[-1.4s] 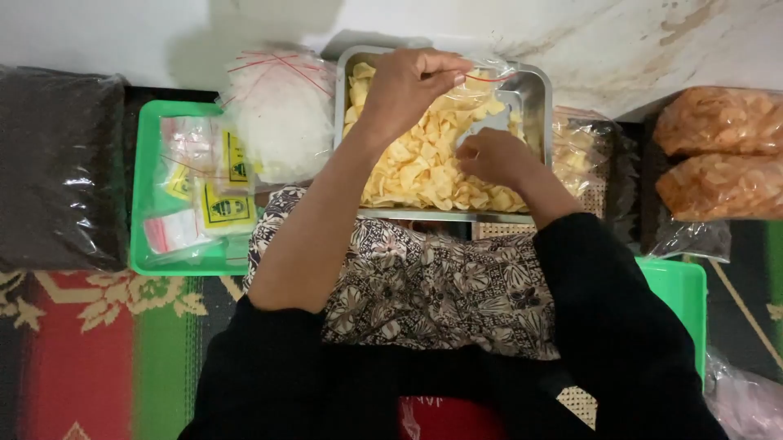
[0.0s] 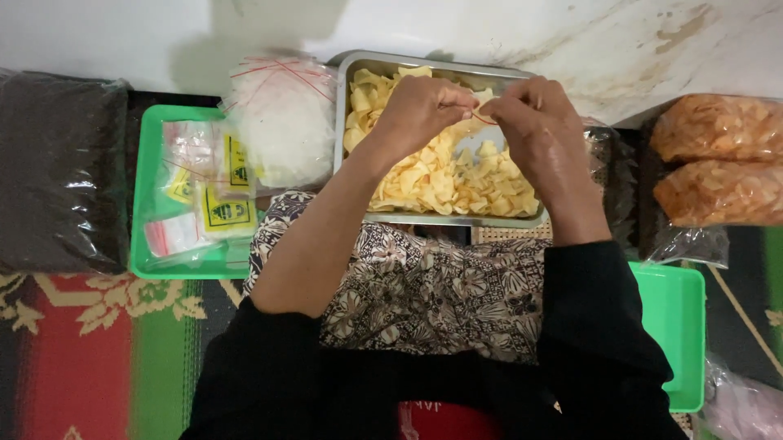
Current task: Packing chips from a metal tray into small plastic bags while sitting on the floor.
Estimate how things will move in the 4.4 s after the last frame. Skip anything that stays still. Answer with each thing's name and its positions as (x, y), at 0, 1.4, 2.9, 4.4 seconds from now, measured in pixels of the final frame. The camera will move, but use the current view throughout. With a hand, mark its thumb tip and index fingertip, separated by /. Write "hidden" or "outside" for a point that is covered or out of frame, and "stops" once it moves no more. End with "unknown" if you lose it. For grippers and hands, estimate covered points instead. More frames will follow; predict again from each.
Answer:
left hand: (473, 111)/(479, 104) (473, 106)/(481, 100) (456, 118)/(453, 126) (459, 126)/(461, 125)
right hand: (494, 115)/(487, 110) (490, 133)/(492, 112) (506, 142)/(502, 143) (488, 116)/(479, 124)

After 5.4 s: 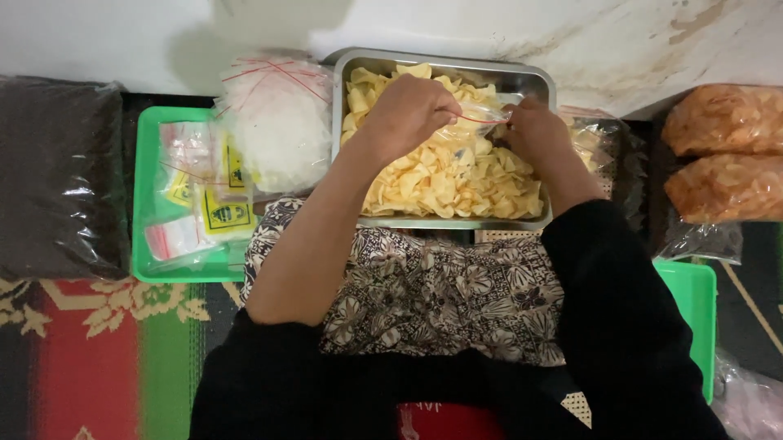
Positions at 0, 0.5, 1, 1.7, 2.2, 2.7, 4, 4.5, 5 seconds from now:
right hand: (507, 132)/(505, 112) (501, 130)/(510, 128) (505, 128)/(514, 135) (482, 118)/(483, 109) (495, 143)/(489, 129) (484, 154)/(483, 141) (492, 116)/(496, 115) (491, 119)/(489, 120) (519, 109)/(518, 109)

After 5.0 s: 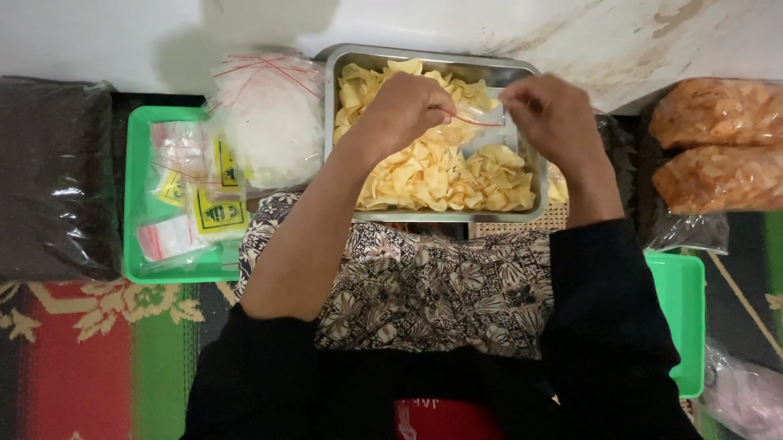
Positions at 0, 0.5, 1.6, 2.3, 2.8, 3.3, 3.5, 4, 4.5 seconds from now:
right hand: (507, 102)/(506, 103) (484, 155)/(484, 154) (482, 96)/(487, 97) (475, 113)/(474, 113) (507, 90)/(503, 95) (477, 159)/(466, 155) (474, 157)/(470, 156) (472, 152)/(467, 155) (473, 143)/(483, 157)

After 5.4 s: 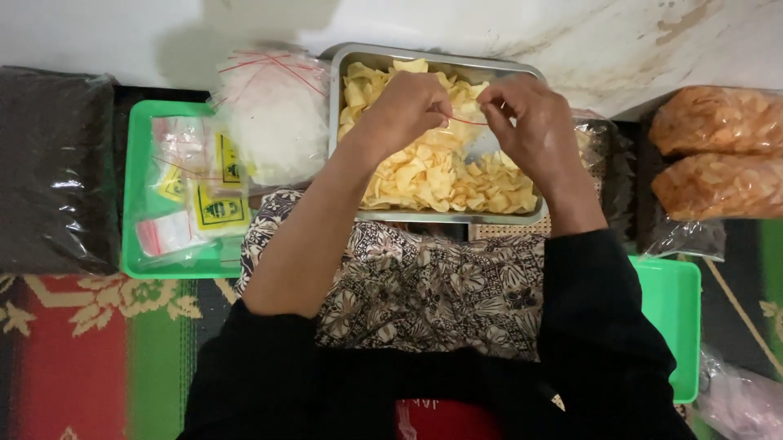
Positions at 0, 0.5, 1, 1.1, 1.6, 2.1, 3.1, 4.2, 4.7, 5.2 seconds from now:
left hand: (450, 118)/(450, 122) (450, 111)/(440, 125) (451, 110)/(445, 119) (449, 109)/(444, 119) (436, 101)/(419, 113) (431, 99)/(416, 105) (449, 100)/(444, 119) (446, 103)/(440, 117) (445, 103)/(427, 122) (446, 104)/(418, 115)
right hand: (486, 104)/(484, 106) (466, 106)/(463, 108) (462, 112)/(473, 112) (460, 110)/(466, 110) (489, 121)/(492, 125) (478, 138)/(479, 148) (476, 101)/(470, 103) (509, 134)/(508, 123) (513, 136)/(514, 128) (516, 141)/(517, 134)

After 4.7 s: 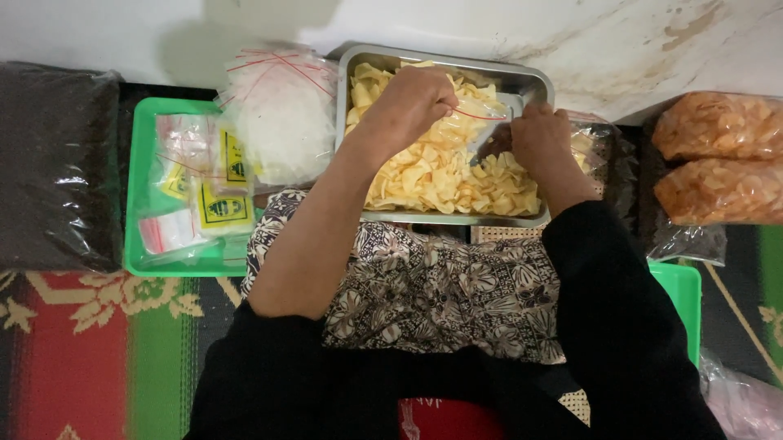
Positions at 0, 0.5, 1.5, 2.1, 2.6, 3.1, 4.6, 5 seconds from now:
left hand: (453, 104)/(435, 123) (455, 105)/(428, 116) (454, 108)/(448, 122) (459, 111)/(447, 126) (461, 113)/(458, 121) (450, 103)/(429, 117) (454, 108)/(443, 124) (455, 108)/(445, 121)
right hand: (518, 138)/(520, 130) (521, 143)/(523, 136) (473, 142)/(491, 149) (484, 113)/(488, 111) (478, 107)/(479, 109) (472, 146)/(475, 148) (488, 110)/(488, 106) (478, 110)/(479, 112)

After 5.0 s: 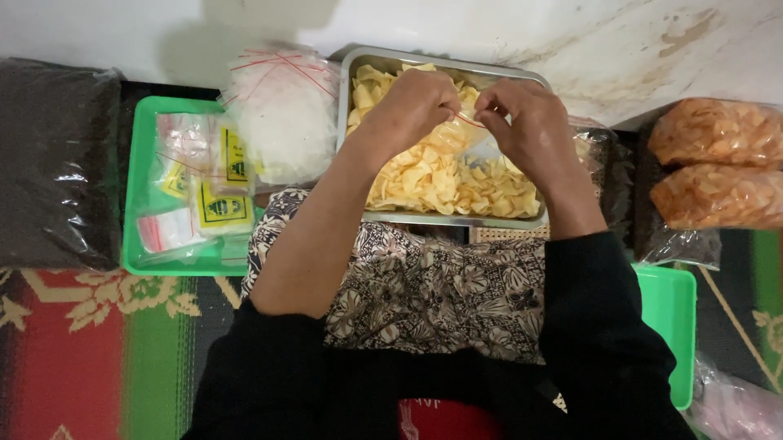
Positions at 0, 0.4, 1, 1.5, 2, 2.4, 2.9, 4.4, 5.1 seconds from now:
right hand: (479, 112)/(480, 113) (503, 90)/(503, 85) (480, 175)/(484, 173) (502, 137)/(505, 139) (488, 112)/(486, 102) (480, 111)/(479, 106) (522, 101)/(519, 102) (475, 159)/(477, 163) (472, 160)/(481, 163)

